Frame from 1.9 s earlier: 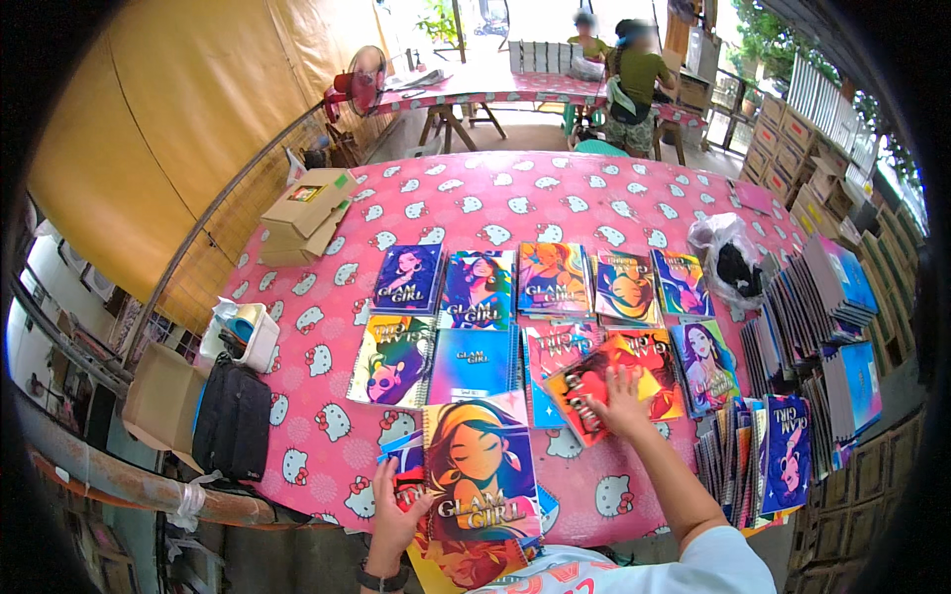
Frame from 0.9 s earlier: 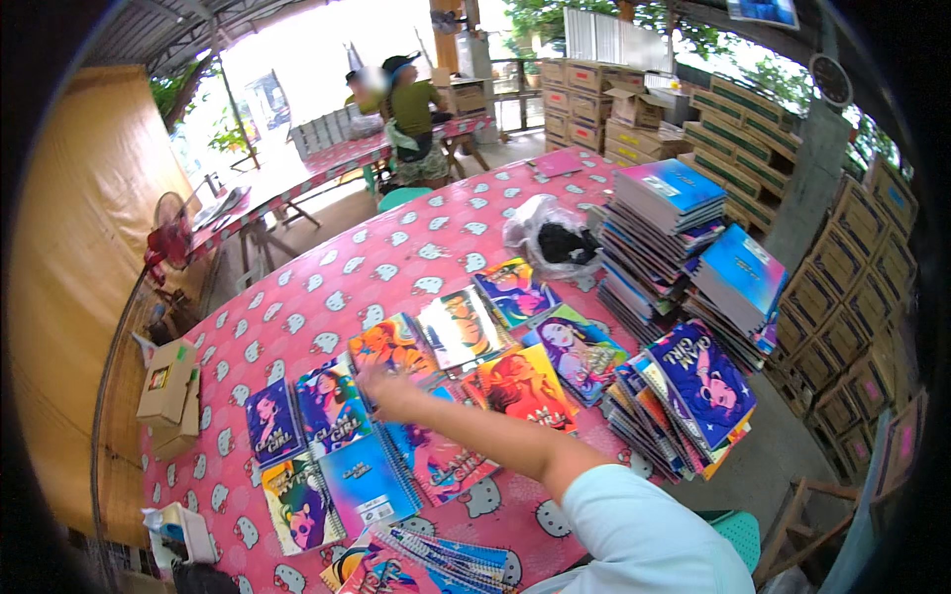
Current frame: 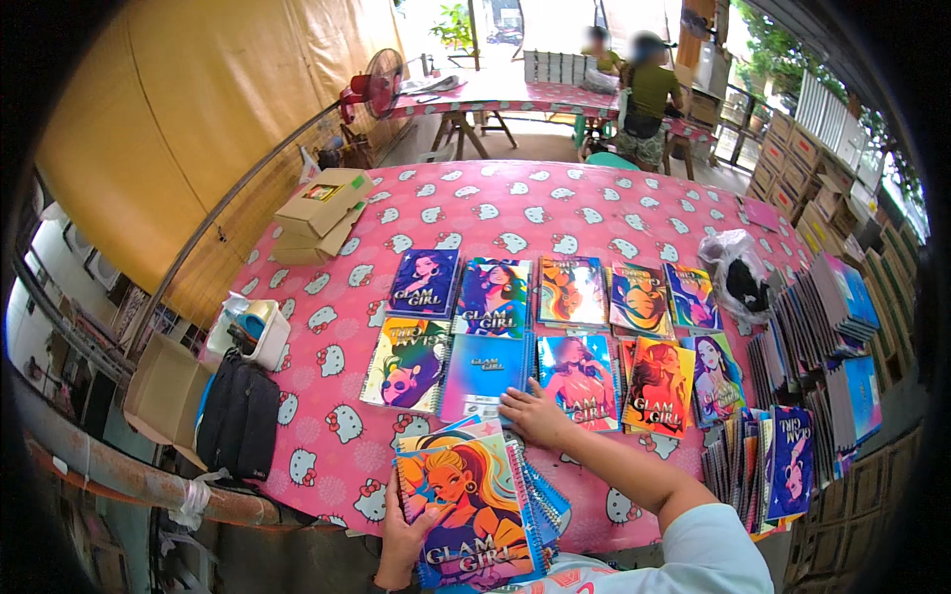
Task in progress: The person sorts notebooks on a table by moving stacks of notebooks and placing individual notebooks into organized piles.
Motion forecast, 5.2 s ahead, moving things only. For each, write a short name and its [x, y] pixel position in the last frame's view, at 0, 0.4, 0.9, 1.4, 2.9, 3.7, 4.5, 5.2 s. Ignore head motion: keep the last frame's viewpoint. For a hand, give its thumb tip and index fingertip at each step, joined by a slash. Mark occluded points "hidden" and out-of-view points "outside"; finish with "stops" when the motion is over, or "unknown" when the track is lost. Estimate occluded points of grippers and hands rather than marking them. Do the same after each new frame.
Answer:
stack of colorful spiral notebooks: [475, 508] [479, 522] [475, 509] [468, 508] [447, 507] [456, 512] [483, 516] [666, 502]
orange girl notebook: [468, 508] [476, 533] hidden hidden hidden hidden hidden hidden
light blue notebook: [484, 379] [458, 424] [473, 514] hidden hidden hidden hidden hidden
teal and navy girl notebook: [493, 297] [493, 297] [484, 298] [456, 514] hidden hidden hidden hidden
navy Glam Girl notebook: [422, 282] [422, 282] [422, 282] [422, 282] [453, 508] [442, 521] [457, 522] [657, 509]
left hand: [436, 510]/[402, 470] [407, 502]/[389, 471] [434, 515]/[392, 479] [425, 506]/[380, 475] [393, 496]/[385, 471] [398, 456]/[425, 451] [442, 462]/[466, 463] [614, 494]/[618, 495]
right hand: [510, 433]/[499, 405] [540, 435]/[522, 432] [499, 307]/[496, 304] [422, 406]/[410, 380] [509, 466]/[483, 449] [535, 491]/[512, 496] [548, 544]/[563, 497] [728, 500]/[725, 474]

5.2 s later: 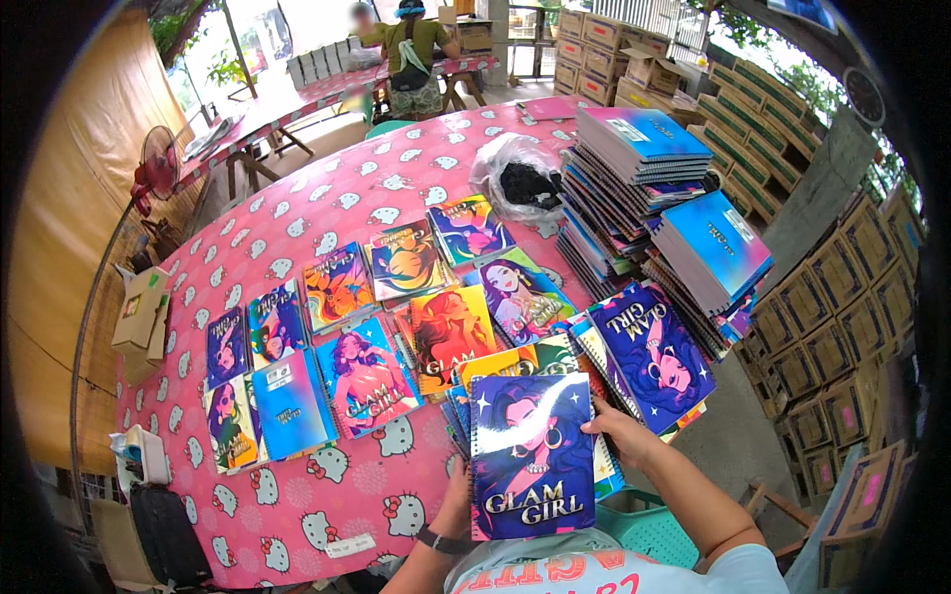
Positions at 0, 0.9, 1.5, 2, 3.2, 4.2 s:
stack of colorful spiral notebooks: [532, 445] [468, 451] stops
stack of colorful spiral notebooks: hidden [421, 360] [443, 340] [409, 349] [357, 407] [323, 480]
green and purple girl notebook: [520, 294] [520, 294] [469, 316] [408, 329] hidden hidden
rainbow-haired girl notebook: [470, 229] [470, 229] [471, 222] [431, 227] hidden hidden
left hand: [469, 460]/[482, 456] [393, 401]/[404, 388] [441, 312]/[448, 305] [386, 328]/[389, 321] [338, 412]/[324, 407] [312, 497]/[294, 487]
right hand: [582, 428]/[578, 395] [451, 344]/[457, 326] [446, 265]/[462, 255] [433, 261]/[441, 260] [414, 289]/[415, 276] [355, 327]/[349, 292]

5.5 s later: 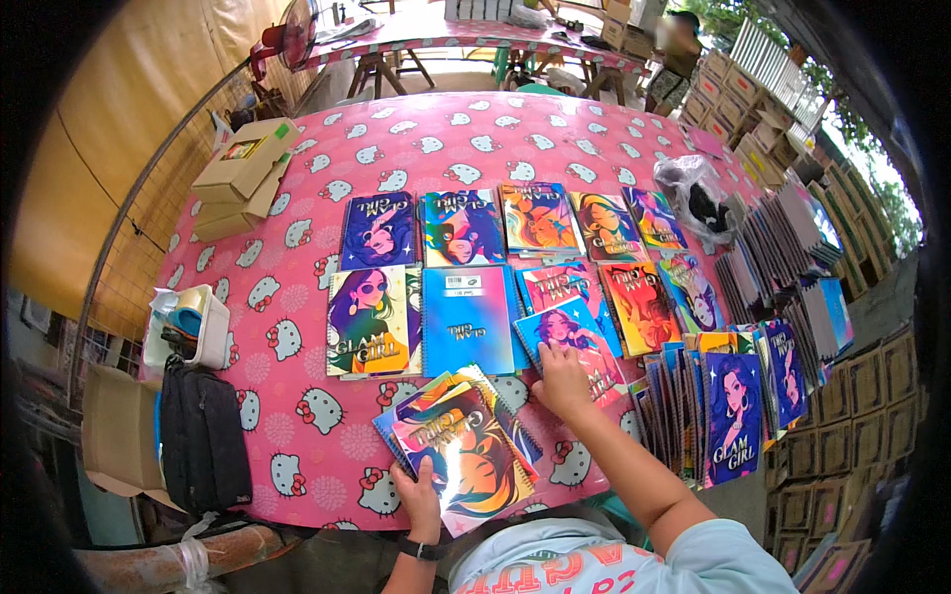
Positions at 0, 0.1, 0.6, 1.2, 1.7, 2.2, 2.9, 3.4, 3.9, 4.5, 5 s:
stack of colorful spiral notebooks: [461, 450] [456, 448] [440, 467] [426, 459] [433, 468] [404, 477] [407, 479] [416, 493] [445, 464] [565, 328] [560, 334]
pink and blue girl notebook: [571, 350] [527, 348] [436, 472] hidden hidden hidden hidden hidden hidden hidden hidden
light blue notebook: [468, 319] [468, 319] [468, 319] [467, 323] [428, 470] [392, 480] hidden hidden hidden hidden hidden
navy Glam Girl notebook: [379, 230] [379, 230] [379, 230] [379, 230] [379, 230] [379, 230] [377, 236] [400, 415] [435, 467] [558, 326] [549, 330]
green and purple girl notebook: hidden hidden hidden hidden hidden hidden hidden [689, 296] [689, 296] [677, 307] [632, 262]
left hand: [426, 458]/[415, 457] [420, 457]/[412, 456] [416, 483]/[395, 474] [398, 493]/[382, 468] [404, 479]/[386, 461] [356, 489]/[365, 479] [363, 494]/[370, 482] [361, 486]/[368, 478] [436, 502]/[429, 473] [553, 336]/[534, 322] [519, 317]/[531, 319]
right hand: [540, 381]/[545, 350] [527, 392]/[523, 363] [536, 251]/[536, 245] [474, 383]/[470, 360] [458, 306]/[452, 288] [433, 338]/[426, 327] [381, 309]/[376, 289] [435, 388]/[429, 363] [485, 489]/[492, 430] [683, 296]/[699, 283] [664, 231]/[663, 228]

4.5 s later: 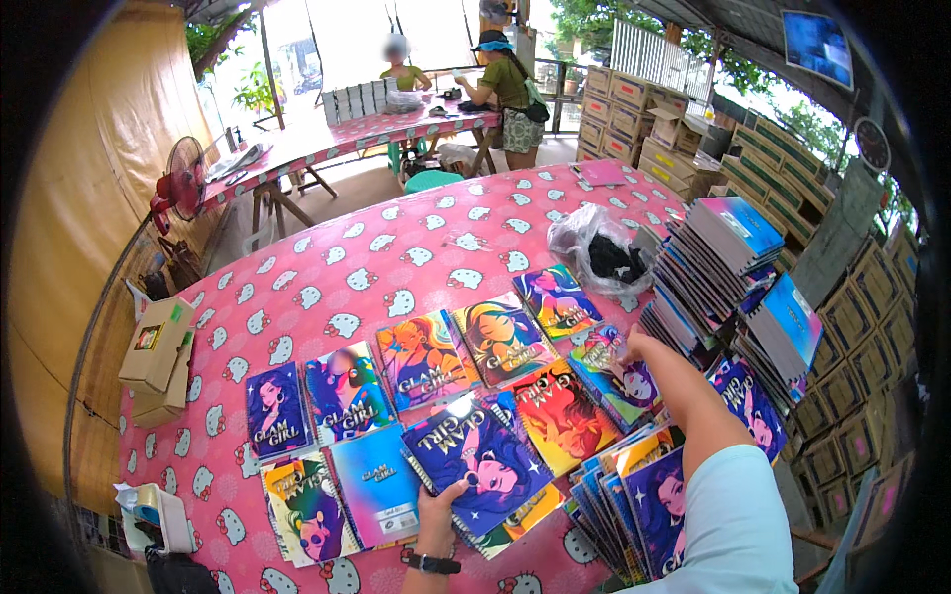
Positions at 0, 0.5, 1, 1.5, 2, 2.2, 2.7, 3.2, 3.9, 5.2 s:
stack of colorful spiral notebooks: [478, 468] [475, 474] [478, 469] [488, 465] [486, 467] [487, 469] [467, 489] [438, 579] outside outside
green and purple girl notebook: [617, 374] [528, 385] [524, 421] hidden hidden hidden hidden hidden hidden hidden
rainbow-haired girl notebook: [557, 301] [557, 301] [566, 299] [563, 392] [569, 349] [499, 433] [467, 490] [439, 590] outside hidden
red and yellow notebook: [562, 416] [562, 416] [562, 416] hidden hidden hidden [556, 411] [568, 396] [503, 325] outside
left hand: [466, 483]/[447, 468] [424, 474]/[443, 464] [469, 480]/[429, 472] [470, 479]/[434, 468] [463, 478]/[437, 468] [409, 474]/[446, 462] [454, 518]/[423, 495] outside outside outside
right hand: [620, 360]/[635, 336] [560, 333]/[561, 324] [593, 300]/[607, 289] [604, 393]/[615, 383] [570, 334]/[564, 316] [547, 383]/[556, 371] [560, 406]/[574, 368] [569, 367]/[571, 341] [486, 373]/[505, 355] [504, 504]/[488, 493]

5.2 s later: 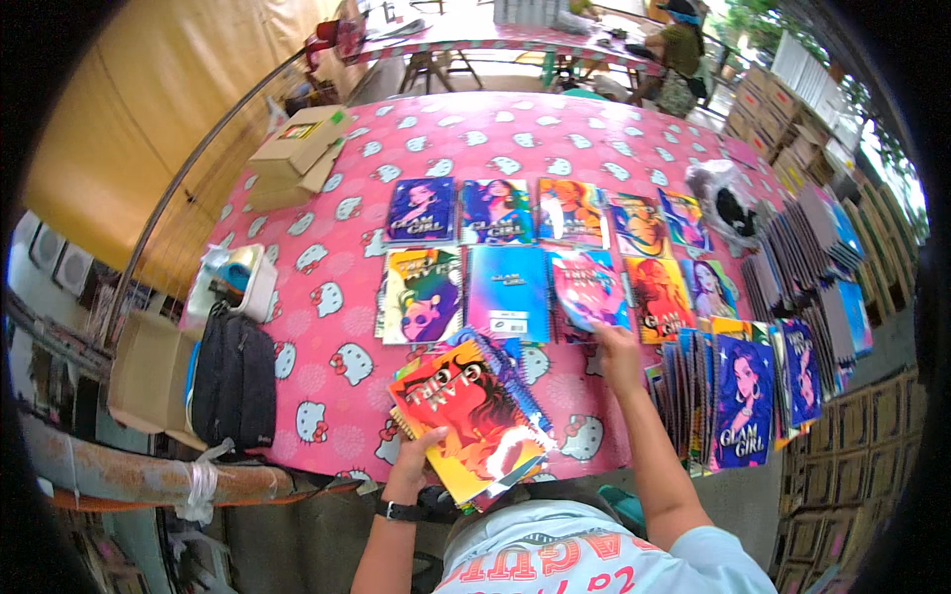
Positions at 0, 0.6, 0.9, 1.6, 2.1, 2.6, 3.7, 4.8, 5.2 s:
pink and blue girl notebook: [590, 290] [471, 428] [451, 444] [483, 408] [533, 368] [603, 310] [490, 412] [502, 405] [533, 393]
left hand: [439, 428]/[441, 424] [439, 445]/[432, 430] [425, 452]/[433, 441] [432, 433]/[421, 413] [432, 427]/[417, 408] [426, 432]/[417, 408] [428, 429]/[418, 410] [421, 418]/[418, 403] [428, 423]/[417, 406]
right hand: [601, 343]/[593, 326] [574, 243]/[576, 222] [560, 247]/[562, 232] [513, 386]/[525, 377] [562, 352]/[567, 343] [638, 312]/[644, 298] [520, 409]/[526, 385] [527, 418]/[540, 393] [585, 388]/[575, 362]

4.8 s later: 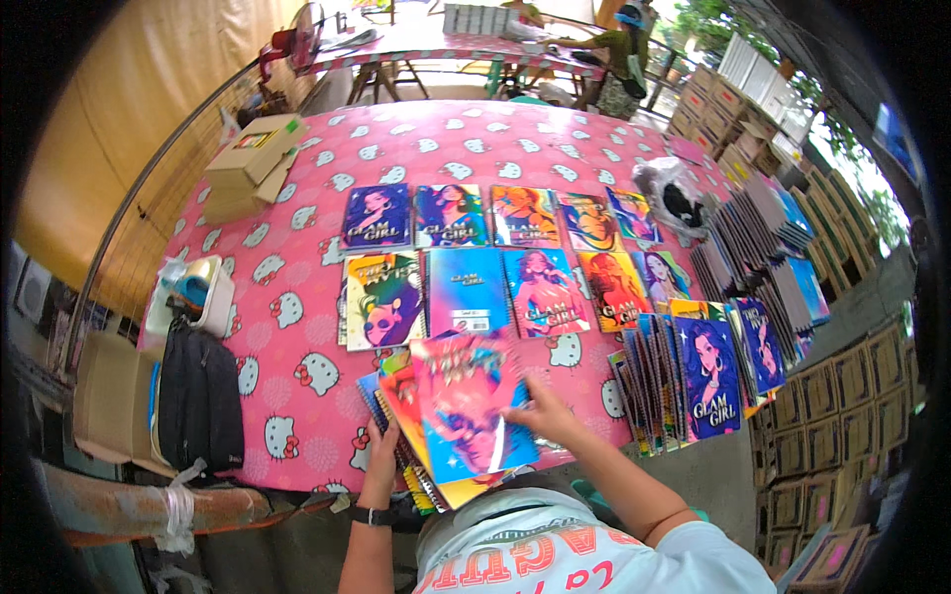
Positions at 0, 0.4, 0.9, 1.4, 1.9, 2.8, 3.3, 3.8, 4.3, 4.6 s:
pink and blue girl notebook: [473, 404] [505, 388] [453, 439] [452, 446] hidden hidden hidden hidden hidden hidden
orange girl notebook: [525, 217] [525, 217] [525, 217] [527, 216] [457, 378] [461, 417] stops
teal and navy girl notebook: [450, 217] [450, 217] [450, 217] [450, 217] [450, 217] [450, 217] [447, 215] [462, 293] [466, 286] [464, 261]
left hand: [393, 423]/[387, 409] [401, 427]/[387, 412] [399, 429]/[389, 411] [413, 443]/[386, 420] [372, 420]/[392, 405] [407, 422]/[389, 416] [404, 429]/[381, 424] [405, 423]/[384, 418] [411, 414]/[392, 410] [413, 415]/[391, 411]
right hand: [501, 413]/[510, 388] [556, 378]/[543, 354] [436, 387]/[423, 371] [515, 244]/[519, 233] [525, 310]/[517, 309] [474, 315]/[492, 284] [461, 231]/[483, 226] [481, 306]/[504, 296] [490, 292]/[510, 281] [518, 246]/[499, 235]

